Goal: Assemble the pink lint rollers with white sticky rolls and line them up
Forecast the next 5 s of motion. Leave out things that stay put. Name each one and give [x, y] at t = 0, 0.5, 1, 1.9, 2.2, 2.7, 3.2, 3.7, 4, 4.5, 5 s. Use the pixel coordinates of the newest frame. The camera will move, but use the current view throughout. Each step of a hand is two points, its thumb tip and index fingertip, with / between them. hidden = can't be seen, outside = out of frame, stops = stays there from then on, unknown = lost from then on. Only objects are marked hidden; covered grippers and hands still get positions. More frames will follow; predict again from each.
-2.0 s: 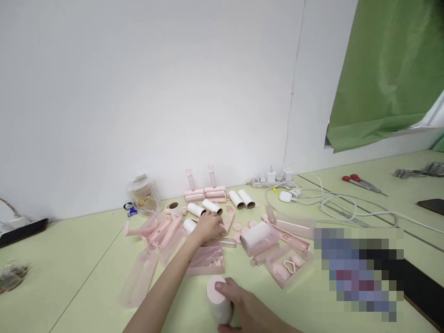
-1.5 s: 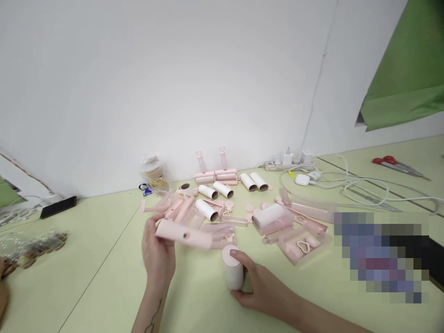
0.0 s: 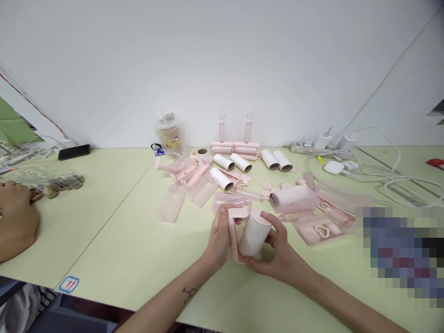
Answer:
white sticky roll with pink ends: [254, 235] [252, 244] [271, 249] [262, 271] [257, 266] [265, 243] [253, 254] [254, 268] [256, 270] [255, 274] [251, 258]
pink lint roller frame: [234, 235] [236, 231] [253, 260] [239, 291] [234, 285] [276, 226] [262, 236] [257, 245] [259, 247] [260, 249] [261, 240]
left hand: [222, 205]/[240, 211] [255, 230]/[241, 210] [264, 205]/[278, 228] [268, 220]/[293, 260] [271, 222]/[289, 261] [267, 252]/[265, 227] [248, 270]/[257, 240] [247, 276]/[257, 252] [246, 277]/[256, 256] [247, 278]/[259, 259] [245, 266]/[251, 243]
right hand: [249, 259]/[258, 214] [244, 267]/[254, 223] [278, 224]/[266, 212] [284, 244]/[270, 236] [280, 246]/[266, 239] [278, 256]/[283, 234] [281, 275]/[272, 247] [275, 289]/[273, 267] [281, 298]/[286, 278] [285, 314]/[295, 287] [278, 285]/[271, 251]

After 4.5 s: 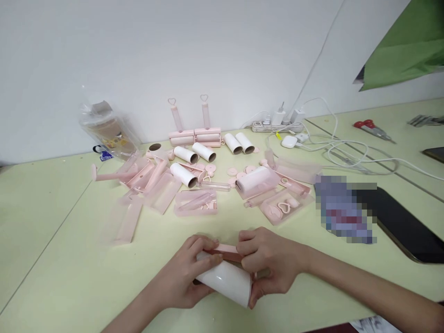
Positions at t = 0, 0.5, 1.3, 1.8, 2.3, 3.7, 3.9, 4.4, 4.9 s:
white sticky roll with pink ends: [225, 280] [220, 263] [213, 246] [226, 231] hidden [219, 269] [214, 270] [185, 256] [134, 239]
pink lint roller frame: [227, 252] [226, 241] [237, 237] [225, 250] hidden [217, 260] [212, 262] [181, 245] [128, 228]
translucent pink roller cover: [125, 220] [125, 220] [125, 220] [125, 220] hidden [213, 276] [206, 273] [187, 258] [140, 241]
left hand: [219, 284]/[228, 261] [216, 271]/[219, 245] [218, 261]/[204, 233] [208, 259]/[197, 223] [150, 220]/[139, 210] [228, 292]/[216, 245] [224, 289]/[214, 243] [172, 266]/[174, 240] [126, 241]/[108, 218]
right hand: [255, 324]/[265, 279] [249, 284]/[239, 249] [234, 259]/[227, 224] [241, 234]/[235, 221] unknown

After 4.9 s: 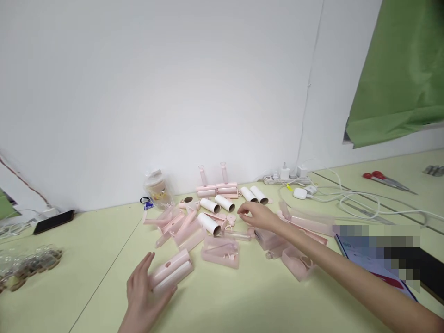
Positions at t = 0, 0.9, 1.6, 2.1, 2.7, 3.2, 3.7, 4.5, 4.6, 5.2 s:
white sticky roll: [225, 203] [252, 277] [259, 284] [256, 285] [268, 298] [246, 275] [268, 291] [266, 291] [265, 291] [261, 289]
round pink end cap: [251, 221] [251, 221] [247, 220] [249, 275] hidden hidden hidden hidden hidden hidden
round pink end cap: [267, 219] [267, 219] [267, 219] [267, 219] [267, 219] [267, 219] [265, 234] [260, 276] [259, 276] [256, 276]
left hand: [167, 278]/[156, 255] [258, 290]/[241, 250] [265, 302]/[256, 267] [263, 298]/[256, 269] [239, 268]/[235, 255] [235, 261]/[255, 278] [274, 317]/[261, 283] [274, 309]/[263, 276] [272, 307]/[263, 276] [264, 305]/[259, 278]
right hand: [238, 214]/[238, 213] [235, 249]/[244, 247] [241, 220]/[238, 218] [263, 294]/[240, 273] [271, 299]/[250, 280] [258, 329]/[241, 323] [245, 225]/[245, 219] [271, 300]/[250, 277] [269, 297]/[248, 278] [265, 308]/[251, 281]

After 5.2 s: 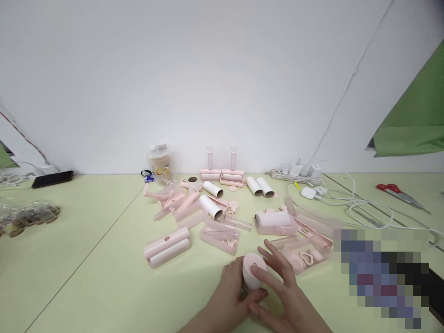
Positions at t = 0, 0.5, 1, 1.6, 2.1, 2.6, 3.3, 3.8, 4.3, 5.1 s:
white sticky roll: [253, 275] [257, 276] [278, 269] [275, 270] [268, 255] [264, 263] [267, 268] [263, 278] [268, 329] outside
pink lint roller frame: [186, 204] [186, 204] [186, 200] [207, 174] [247, 263] [244, 270] [246, 276] [243, 272] [252, 295] [275, 307]
round pink end cap: [255, 265] [260, 248] hidden hidden hidden hidden hidden hidden [286, 304] outside
left hand: [260, 292]/[258, 266] [272, 294]/[265, 271] [193, 196]/[191, 191] [202, 183]/[201, 183] [245, 229]/[255, 235] [241, 233]/[253, 243] [241, 236]/[263, 251] [268, 263]/[264, 251] [263, 330]/[292, 294] outside
right hand: [262, 295]/[253, 269] [262, 296]/[262, 250] [276, 295]/[290, 234] [278, 299]/[283, 235] [262, 287]/[274, 225] [267, 310]/[270, 231] [273, 314]/[274, 235] [285, 313]/[272, 243] outside/[266, 295] outside/[290, 328]

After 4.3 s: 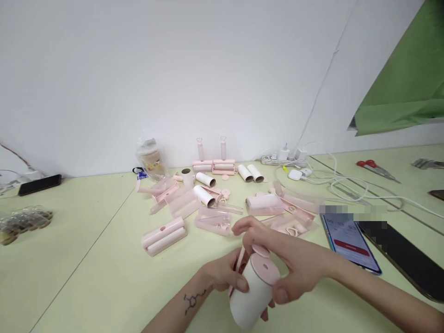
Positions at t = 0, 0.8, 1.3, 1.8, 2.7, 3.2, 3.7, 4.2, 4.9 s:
white sticky roll: [253, 291] [256, 315] [244, 293] [252, 251] [259, 275] [260, 279] [262, 281] [248, 259] [237, 270]
pink lint roller frame: [239, 266] [259, 276] [247, 251] [254, 232] [276, 264] [280, 272] [282, 275] [265, 254] [250, 268]
round pink end cap: [265, 268] [288, 316] [264, 274] [255, 249] [277, 283] [277, 291] [279, 295] [254, 258] hidden
left hand: [248, 293]/[277, 262] outside/[277, 298] [239, 282]/[273, 290] [263, 300]/[247, 223] [267, 271]/[272, 249] [267, 272]/[272, 260] [268, 274]/[269, 271] [268, 269]/[257, 255] [255, 252]/[253, 246]
right hand: [274, 313]/[252, 265] outside/[272, 288] [272, 317]/[235, 268] [253, 265]/[244, 239] [276, 293]/[281, 265] [277, 305]/[290, 271] [279, 308]/[293, 274] [269, 267]/[259, 232] [242, 249]/[234, 227]

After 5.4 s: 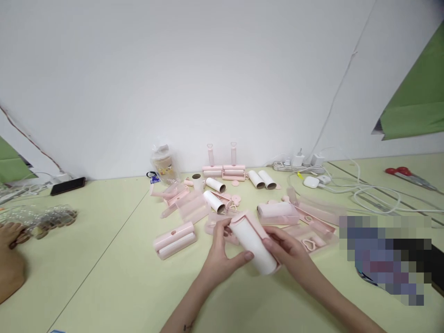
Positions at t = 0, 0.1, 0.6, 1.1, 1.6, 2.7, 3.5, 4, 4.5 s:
white sticky roll: [255, 245] [274, 223] [299, 216] [291, 222] [283, 248] [248, 298] [183, 254] [185, 236] [182, 237]
pink lint roller frame: [262, 234] [285, 216] [314, 210] [304, 213] [284, 230] [247, 283] [179, 243] [182, 226] [180, 228]
translucent pink roller cover: [197, 213] [197, 213] [197, 213] [202, 200] [256, 287] [249, 306] [184, 259] [185, 241] [183, 242]
white sticky roll: [214, 202] [214, 202] [214, 202] [214, 202] [214, 202] [214, 202] [214, 202] [214, 202] [228, 205]
left hand: [249, 249]/[235, 222] [239, 243]/[235, 222] [223, 229]/[221, 213] [201, 205]/[201, 209] [253, 321]/[250, 264] [233, 316]/[229, 272] [179, 249]/[174, 230] [181, 236]/[163, 207] [225, 229]/[221, 205]
right hand: [264, 236]/[257, 230] [285, 221]/[277, 217] [310, 211]/[302, 208] [302, 215]/[294, 210] [288, 241]/[280, 229] [266, 283]/[252, 255] [276, 252]/[265, 249] [223, 201]/[224, 199] [228, 211]/[231, 202]

